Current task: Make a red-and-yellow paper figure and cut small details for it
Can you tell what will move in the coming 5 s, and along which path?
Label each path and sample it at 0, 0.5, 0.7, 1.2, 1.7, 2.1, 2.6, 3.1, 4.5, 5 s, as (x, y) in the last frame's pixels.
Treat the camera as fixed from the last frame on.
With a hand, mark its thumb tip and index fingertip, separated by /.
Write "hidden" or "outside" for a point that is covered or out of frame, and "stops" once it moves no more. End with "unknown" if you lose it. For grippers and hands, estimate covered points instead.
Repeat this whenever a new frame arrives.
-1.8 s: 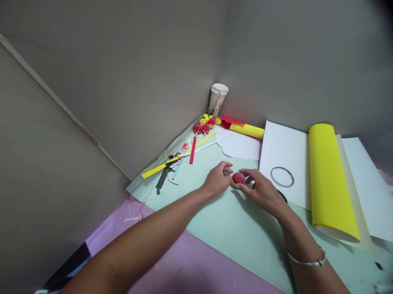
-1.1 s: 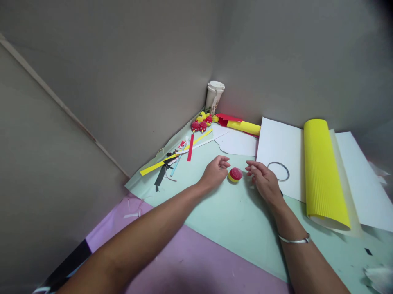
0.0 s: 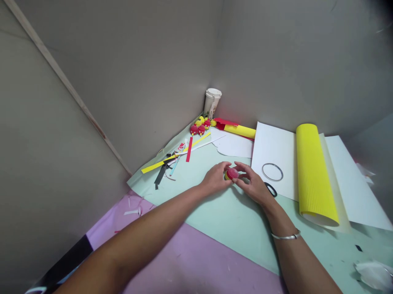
left hand: (234, 181)/(232, 165) (235, 181)/(231, 166) (235, 181)/(231, 165) (235, 181)/(232, 166) (235, 181)/(232, 166) (222, 182)/(228, 166) (207, 161)/(212, 156) (207, 159)/(211, 158) (213, 165)/(214, 159) (230, 181)/(226, 163)
right hand: (234, 178)/(234, 163) (234, 178)/(234, 163) (233, 178)/(234, 163) (234, 178)/(234, 163) (234, 178)/(233, 163) (250, 167)/(245, 161) (272, 161)/(270, 177) (281, 159)/(275, 174) (263, 163)/(260, 174) (232, 177)/(234, 164)

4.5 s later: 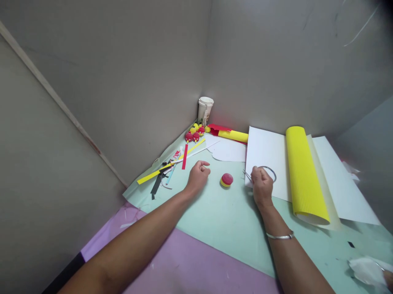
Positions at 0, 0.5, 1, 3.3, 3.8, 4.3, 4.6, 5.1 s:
red paper dome: (227, 178) (227, 178) (228, 178) (263, 230) (305, 269) (290, 254) (294, 255) (251, 216)
beige hot glue gun: (389, 278) (389, 278) (389, 278) hidden (348, 251) (354, 255) outside (311, 240)
crumpled white tissue: (367, 270) (367, 270) (367, 270) hidden (311, 224) (303, 227) (298, 224) (298, 224)
left hand: (208, 172)/(209, 167) (226, 187)/(222, 170) (225, 189)/(222, 171) (273, 254)/(271, 225) outside/(316, 264) (301, 281)/(290, 256) (304, 280)/(298, 253) (259, 234)/(255, 210)
right hand: (255, 168)/(254, 178) (227, 184)/(229, 170) (228, 182)/(230, 170) unknown

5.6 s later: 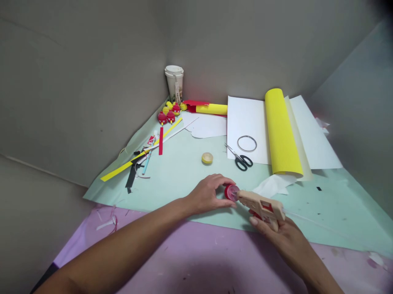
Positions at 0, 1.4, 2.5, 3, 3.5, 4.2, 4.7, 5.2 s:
left hand: (239, 209)/(236, 187) (239, 213)/(236, 189) stops
right hand: (253, 216)/(246, 208) (250, 219)/(243, 204) (252, 224)/(244, 207) (250, 222)/(242, 205) (254, 222)/(246, 204) (255, 222)/(249, 209) (255, 228)/(248, 216) (252, 226)/(244, 210)

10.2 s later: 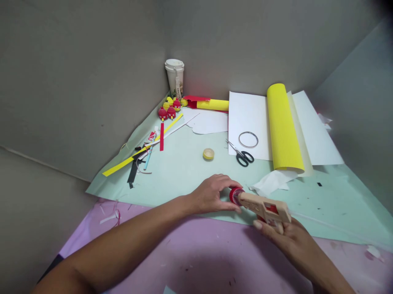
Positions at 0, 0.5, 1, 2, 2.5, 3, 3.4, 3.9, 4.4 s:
left hand: (244, 216)/(243, 190) (244, 217)/(243, 191) (244, 214)/(243, 192) (240, 208)/(238, 186) (239, 207)/(237, 185) (240, 209)/(240, 187) (242, 213)/(241, 189) (243, 216)/(243, 192) (243, 215)/(243, 193)
right hand: (255, 221)/(246, 206) (255, 218)/(246, 203) (254, 218)/(246, 199) (259, 217)/(252, 197) (257, 222)/(249, 208) (258, 215)/(251, 201) (255, 220)/(246, 206) (256, 217)/(248, 204) (259, 212)/(252, 207)

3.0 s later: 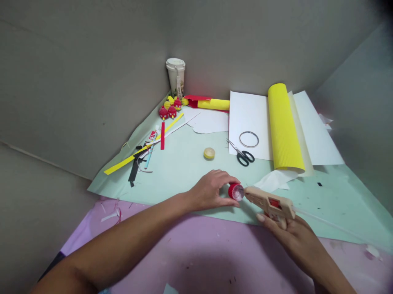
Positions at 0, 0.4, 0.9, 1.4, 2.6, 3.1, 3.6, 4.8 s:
right hand: (258, 214)/(251, 200) (255, 219)/(246, 205) (256, 216)/(248, 203) (259, 211)/(252, 206) (258, 214)/(251, 204) (259, 214)/(252, 202) (256, 219)/(250, 205) (255, 218)/(246, 207)

